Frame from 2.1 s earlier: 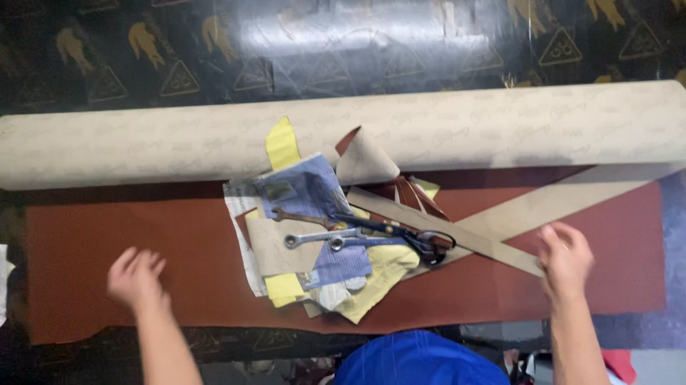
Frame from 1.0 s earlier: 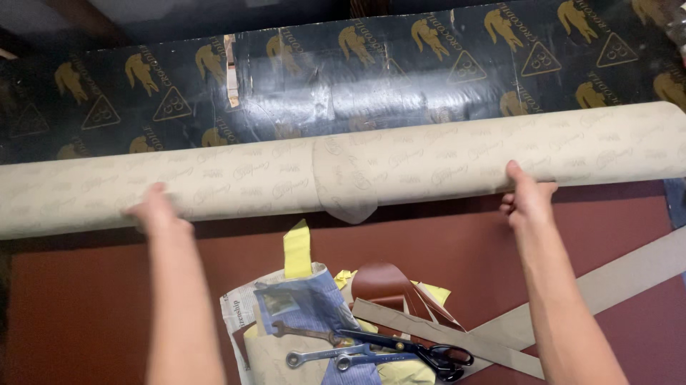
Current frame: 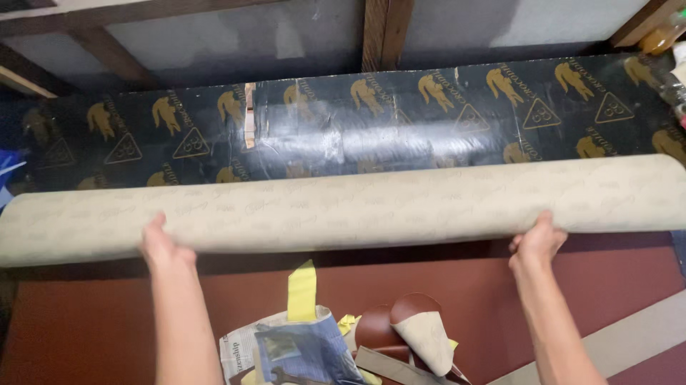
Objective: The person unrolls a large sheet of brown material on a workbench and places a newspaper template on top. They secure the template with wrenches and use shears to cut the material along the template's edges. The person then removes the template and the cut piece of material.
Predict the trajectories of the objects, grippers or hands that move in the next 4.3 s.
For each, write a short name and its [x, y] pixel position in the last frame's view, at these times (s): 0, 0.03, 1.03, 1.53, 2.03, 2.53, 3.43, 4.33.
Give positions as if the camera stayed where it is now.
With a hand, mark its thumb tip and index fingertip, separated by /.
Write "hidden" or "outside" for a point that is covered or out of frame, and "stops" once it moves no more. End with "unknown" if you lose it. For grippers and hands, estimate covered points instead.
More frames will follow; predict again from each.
roll of brown material with beige backing: [343, 211] [341, 208] [341, 188] [335, 175] [335, 175] [335, 175] [335, 175] [349, 266]
newspaper template: [292, 351] [292, 351] [292, 351] [292, 351] [292, 351] [218, 221] hidden hidden
rusty open-end wrench: [300, 380] [300, 380] [300, 380] [300, 380] [300, 380] [262, 232] hidden hidden
silver wrench: outside outside outside outside outside [247, 260] hidden hidden
silver wrench: outside outside outside outside outside [285, 264] hidden hidden
black-handled shears: outside outside outside outside outside [320, 252] hidden hidden
short cardboard strip: [402, 371] [402, 371] [402, 371] [402, 371] [402, 371] [400, 236] hidden hidden
long cardboard strip: [616, 342] [616, 342] [616, 342] [616, 342] [616, 342] [485, 218] hidden hidden
small curled brown and beige scrap: [423, 334] [423, 334] [423, 334] [423, 334] [423, 334] [340, 194] hidden hidden
yellow paper strip: [302, 292] [302, 292] [302, 292] [302, 292] [302, 292] [231, 174] hidden hidden
pile of yellow and beige pattern pieces: outside outside outside outside outside [320, 280] [342, 189] [342, 189]
left hand: [159, 214]/[154, 218] [155, 203]/[149, 209] [228, 145]/[206, 115] [227, 179]/[217, 157] [351, 371]/[321, 334] [310, 312]/[293, 269] [243, 361]/[216, 348] [190, 381]/outside
right hand: [550, 206]/[548, 208] [550, 198]/[550, 196] [470, 124]/[483, 97] [475, 118]/[476, 101] [426, 333]/[434, 293] [401, 274]/[386, 245] [473, 337]/[479, 313] [598, 381]/[653, 375]

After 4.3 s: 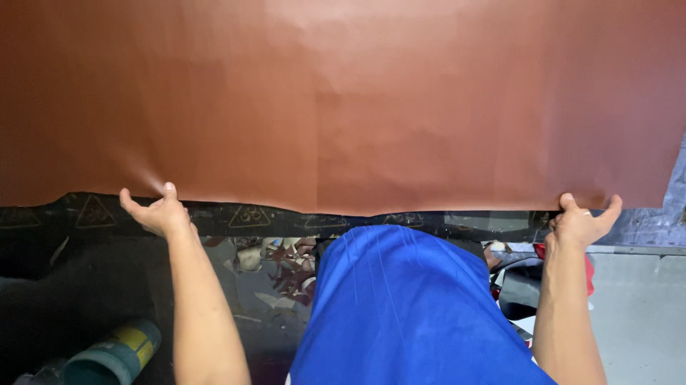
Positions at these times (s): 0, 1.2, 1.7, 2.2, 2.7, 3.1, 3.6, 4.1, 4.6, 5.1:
roll of brown material with beige backing: [343, 86] [359, 54] stops
left hand: [171, 189]/[122, 194] [229, 165]/[202, 147] [293, 159]/[274, 133] [203, 201]/[167, 203] [410, 97]/[406, 62] [407, 100]/[405, 65] [398, 106]/[395, 69] [198, 194]/[172, 187] [281, 151]/[265, 128] [303, 120]/[286, 90]
right hand: [563, 199]/[612, 195] [567, 181]/[599, 169] [495, 185]/[514, 163] [645, 208]/[677, 201] [465, 56]/[474, 31] [465, 61]/[476, 37] [405, 74]/[402, 47] [482, 97]/[490, 75] [429, 62]/[454, 40] outside

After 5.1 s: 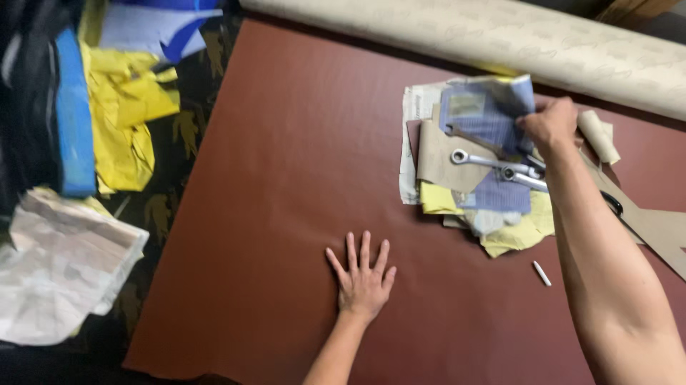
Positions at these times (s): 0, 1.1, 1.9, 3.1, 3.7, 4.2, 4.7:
newspaper template: [485, 112] [578, 201] outside [252, 352] [281, 363] stops
folded beige material piece: hidden [472, 190] [370, 328] [370, 328] [451, 283] [490, 287] [499, 220]
yellow paper strip: hidden [518, 106] hidden [406, 356] [406, 356] [454, 379] [531, 373]
left hand: [393, 267]/[383, 238] [391, 283]/[383, 259] outside/[372, 331] [234, 291]/[210, 263] [308, 379]/[308, 335] [309, 382]/[311, 334] outside/[313, 341]
right hand: [517, 119]/[522, 107] [633, 105]/[617, 109] [560, 354]/[521, 319] [420, 341]/[445, 314] [494, 268]/[545, 258] [547, 246]/[557, 239] [525, 252]/[569, 230]

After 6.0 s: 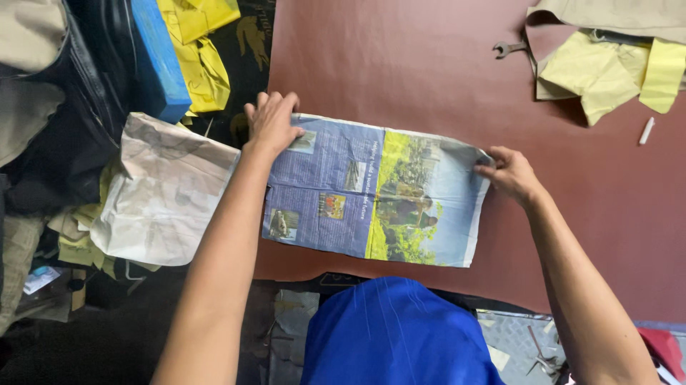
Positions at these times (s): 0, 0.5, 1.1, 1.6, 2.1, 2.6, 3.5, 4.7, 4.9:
newspaper template: [375, 192] [399, 150] [406, 213] [401, 217] [403, 207] [398, 197] [389, 191] [396, 191] [396, 191]
left hand: [304, 133]/[296, 114] [288, 127]/[287, 115] [296, 257]/[305, 246] [362, 269]/[342, 240] [324, 264]/[298, 240] [352, 238]/[337, 210] [373, 214]/[358, 181] [375, 218]/[353, 183] [374, 219]/[353, 184]
right hand: [476, 170]/[478, 159] [543, 170]/[541, 159] [506, 286]/[499, 273] [464, 281]/[479, 250] [466, 277]/[479, 244] [482, 262]/[503, 231] [492, 241]/[512, 223] [486, 253]/[504, 233] [460, 253]/[476, 222]

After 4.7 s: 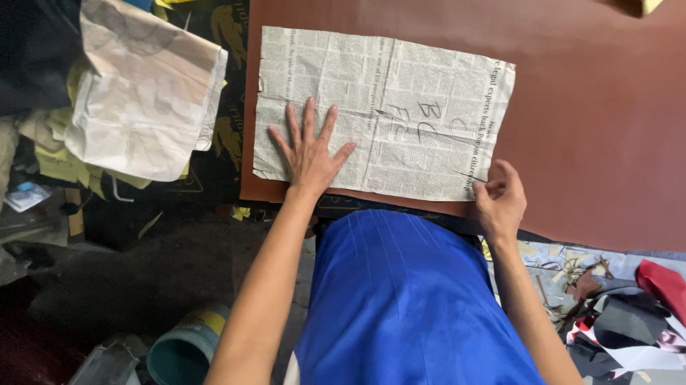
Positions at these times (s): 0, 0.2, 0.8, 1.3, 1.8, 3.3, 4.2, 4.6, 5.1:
newspaper template: [378, 114] [379, 115] [378, 114] [372, 110] [347, 123] [347, 123] [347, 123] [347, 123] [354, 103]
rusty open-end wrench: hidden hidden hidden hidden hidden [511, 7] [465, 88] [471, 89] [477, 79]
left hand: [355, 145]/[332, 106] [354, 147]/[332, 108] [352, 146]/[332, 107] [350, 143]/[327, 102] [360, 141]/[345, 106] [356, 147]/[347, 112] [361, 151]/[346, 117] [346, 148]/[328, 117] [283, 159]/[268, 133]
right hand: [473, 183]/[494, 160] [446, 183]/[465, 150] [438, 190]/[453, 157] [464, 187]/[485, 155] [438, 102]/[459, 64] [495, 36]/[501, 36] [454, 111]/[465, 98] [460, 110]/[472, 97] [465, 157]/[483, 126]

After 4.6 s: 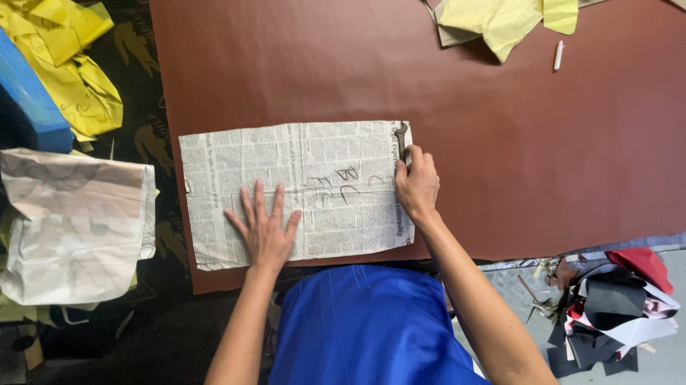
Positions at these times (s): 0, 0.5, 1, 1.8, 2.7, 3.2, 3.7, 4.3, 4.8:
newspaper template: [300, 192] [300, 169] [311, 159] [315, 153] stops
left hand: [299, 211]/[279, 183] [240, 229]/[222, 207] [214, 222]/[195, 200] [197, 223]/[178, 216] [214, 221]/[205, 224] [215, 219]/[200, 220] [214, 222]/[207, 221] [206, 223]/[188, 211] [202, 221]/[195, 217]
right hand: [400, 162]/[409, 149] [411, 205]/[421, 175] [412, 218]/[419, 186] stops

